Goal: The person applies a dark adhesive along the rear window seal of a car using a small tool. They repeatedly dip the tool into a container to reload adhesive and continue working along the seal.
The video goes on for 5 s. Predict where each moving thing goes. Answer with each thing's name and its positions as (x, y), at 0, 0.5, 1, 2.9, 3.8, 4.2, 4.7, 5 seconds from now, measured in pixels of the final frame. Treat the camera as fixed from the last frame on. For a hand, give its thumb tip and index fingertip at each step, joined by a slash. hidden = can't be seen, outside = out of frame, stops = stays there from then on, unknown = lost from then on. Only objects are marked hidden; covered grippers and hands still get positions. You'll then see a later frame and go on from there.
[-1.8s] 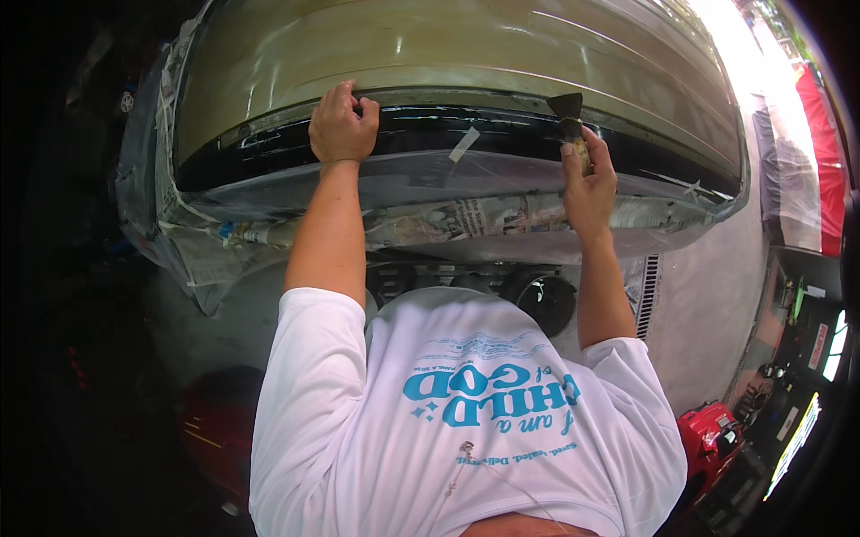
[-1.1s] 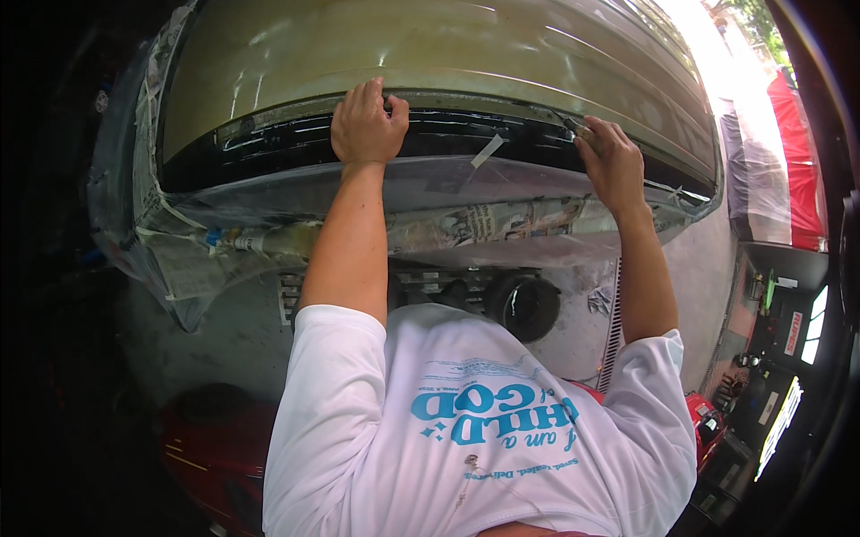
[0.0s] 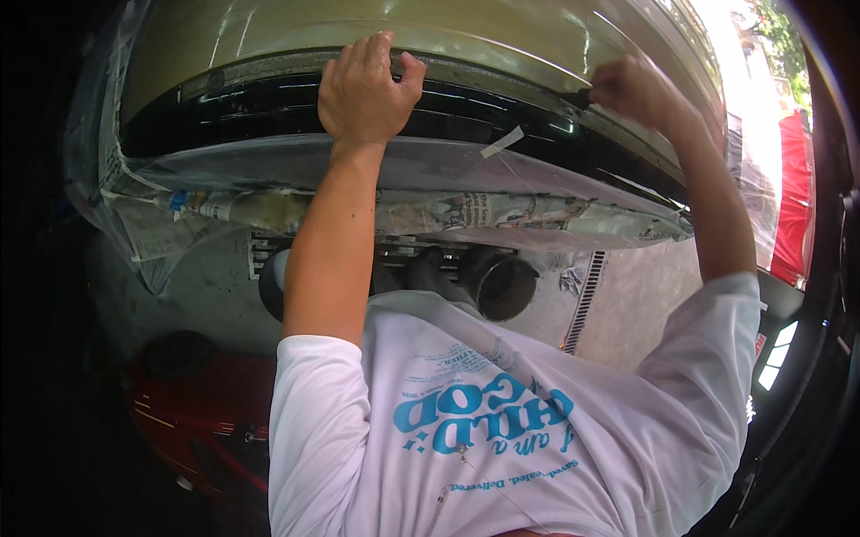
right hand: (598, 97)/(598, 91) (603, 117)/(606, 116) (595, 85)/(589, 73) (587, 94)/(591, 87) (594, 110)/(596, 98) (585, 115)/(589, 107) (584, 89)/(585, 79) (586, 111)/(592, 102)

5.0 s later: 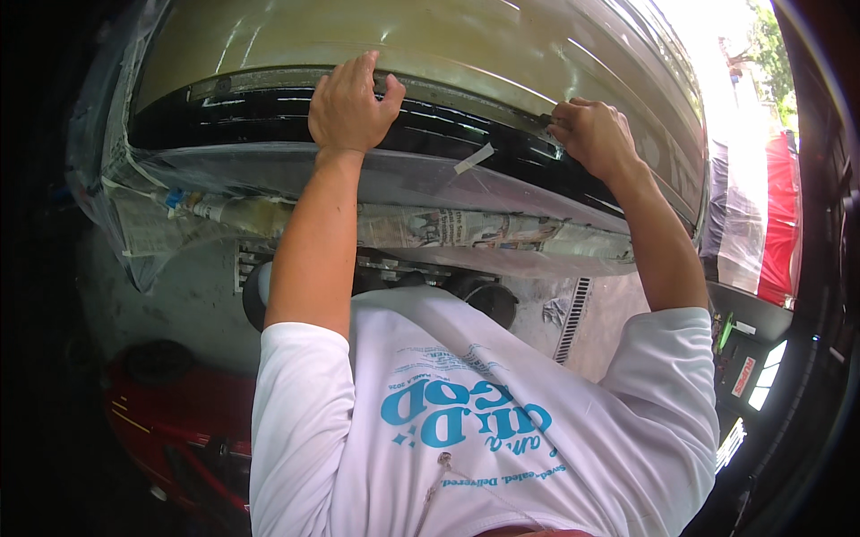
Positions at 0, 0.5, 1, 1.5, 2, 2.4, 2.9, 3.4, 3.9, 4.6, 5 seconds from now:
putty knife with yellowish handle: (550, 121) (548, 114) (541, 104) (544, 108) (556, 122) (553, 114) (548, 108) (550, 116) stops
right hand: (555, 130)/(562, 122) (555, 113)/(560, 104) (546, 99)/(551, 92) (550, 111)/(556, 103) (562, 131)/(569, 123) (558, 109)/(563, 102) (553, 110)/(557, 102) (555, 120)/(561, 108) stops

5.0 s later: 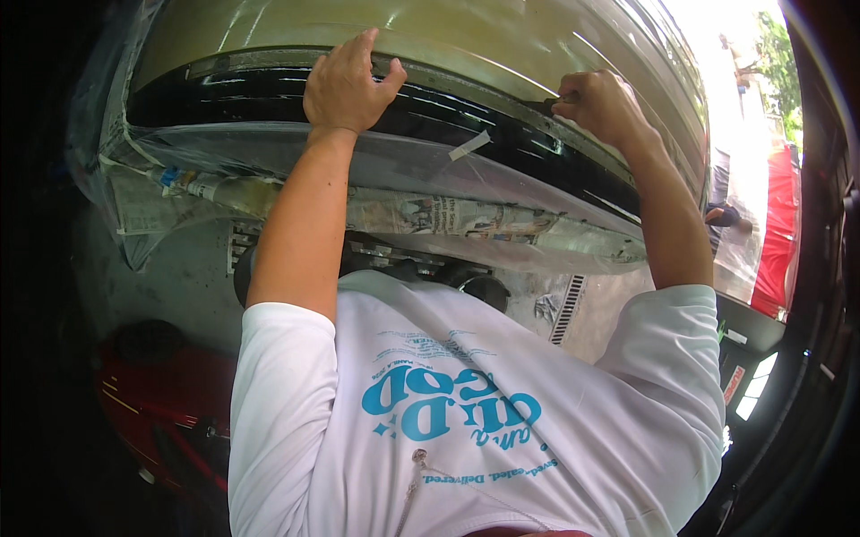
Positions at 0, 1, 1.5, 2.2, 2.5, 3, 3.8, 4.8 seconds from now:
putty knife with yellowish handle: (555, 105) (524, 89) (572, 86) (559, 250) (511, 257) (443, 264) (468, 246) (551, 301)
left hand: (395, 63)/(374, 32) (372, 59)/(351, 31) (369, 55)/(350, 30) (414, 79)/(408, 64) (493, 236)/(490, 225) (424, 230)/(422, 226) (221, 301)/(216, 300) (394, 49)/(396, 23)
right hand: (559, 112)/(566, 101) (524, 86)/(524, 71) (571, 99)/(583, 91) (572, 264)/(560, 255) (530, 266)/(521, 261) (458, 278)/(457, 269) (483, 270)/(474, 247) (558, 311)/(551, 299)

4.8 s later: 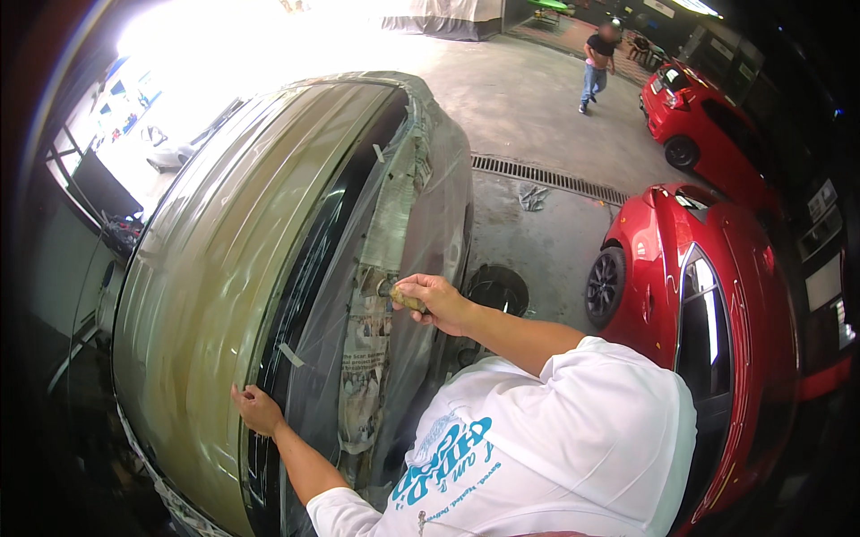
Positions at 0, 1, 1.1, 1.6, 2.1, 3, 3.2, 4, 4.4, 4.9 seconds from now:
putty knife with yellowish handle: (394, 291) (393, 293) (395, 291) (395, 286) (410, 261) (377, 270) (373, 277) (414, 277) (394, 288) (329, 318)
right hand: (399, 286)/(397, 289) (401, 292)/(399, 292) (403, 288)/(401, 290) (405, 286)/(403, 288) (413, 277)/(411, 264) (377, 286)/(378, 288) (375, 284)/(377, 293) (416, 289)/(421, 295) (403, 307)/(396, 299) (342, 337)/(345, 336)

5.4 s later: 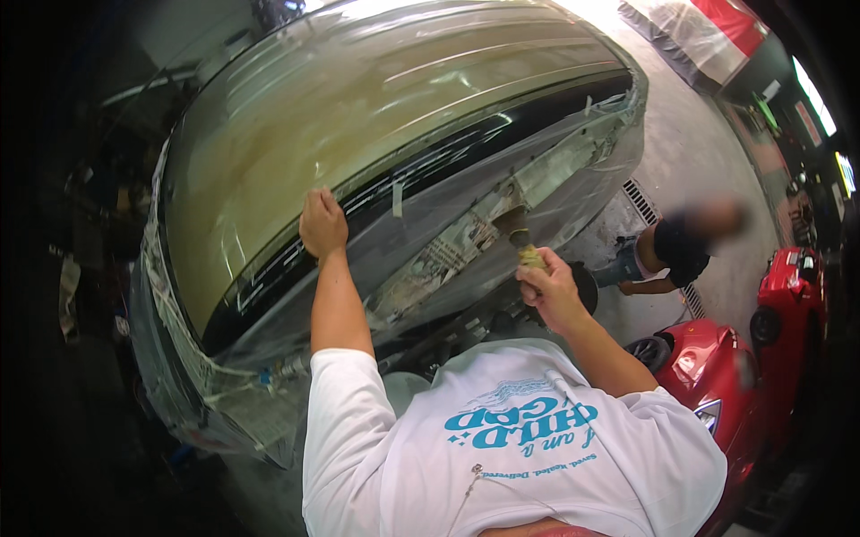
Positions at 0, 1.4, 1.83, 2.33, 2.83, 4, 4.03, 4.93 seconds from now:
putty knife with yellowish handle: (521, 240) (429, 144) (427, 139) (425, 138) (425, 131) (426, 141) stops
right hand: (521, 268)/(523, 253) (436, 141)/(437, 138) (428, 137)/(427, 131) (433, 140)/(433, 132) (431, 130)/(428, 124) (431, 139)/(431, 132) (429, 137)/(429, 130) (417, 137)/(418, 130)

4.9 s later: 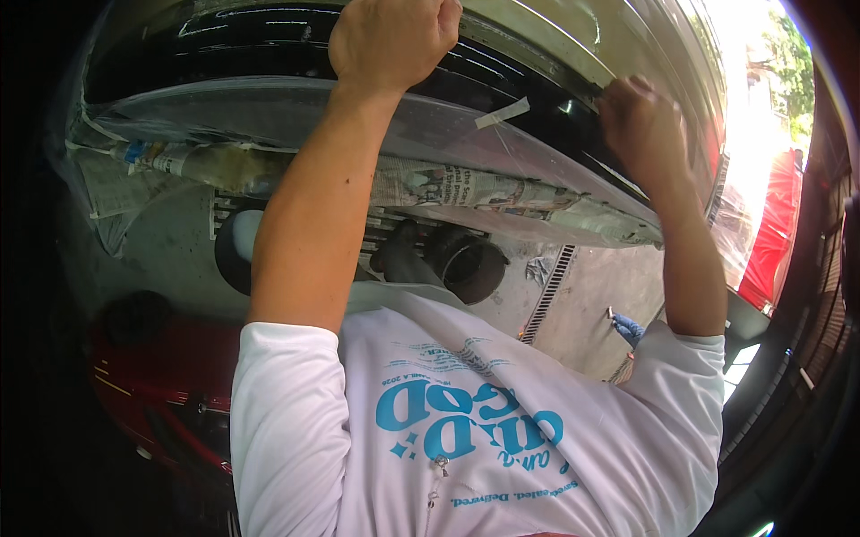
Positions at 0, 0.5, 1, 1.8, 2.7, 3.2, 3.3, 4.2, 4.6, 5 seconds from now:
right hand: (601, 90)/(610, 86) (612, 108)/(618, 102) (612, 82)/(617, 73) (603, 96)/(610, 92) (603, 104)/(613, 100) (600, 112)/(610, 108) (600, 112)/(611, 108) (604, 113)/(615, 112) (604, 100)/(616, 99) (607, 108)/(616, 105)

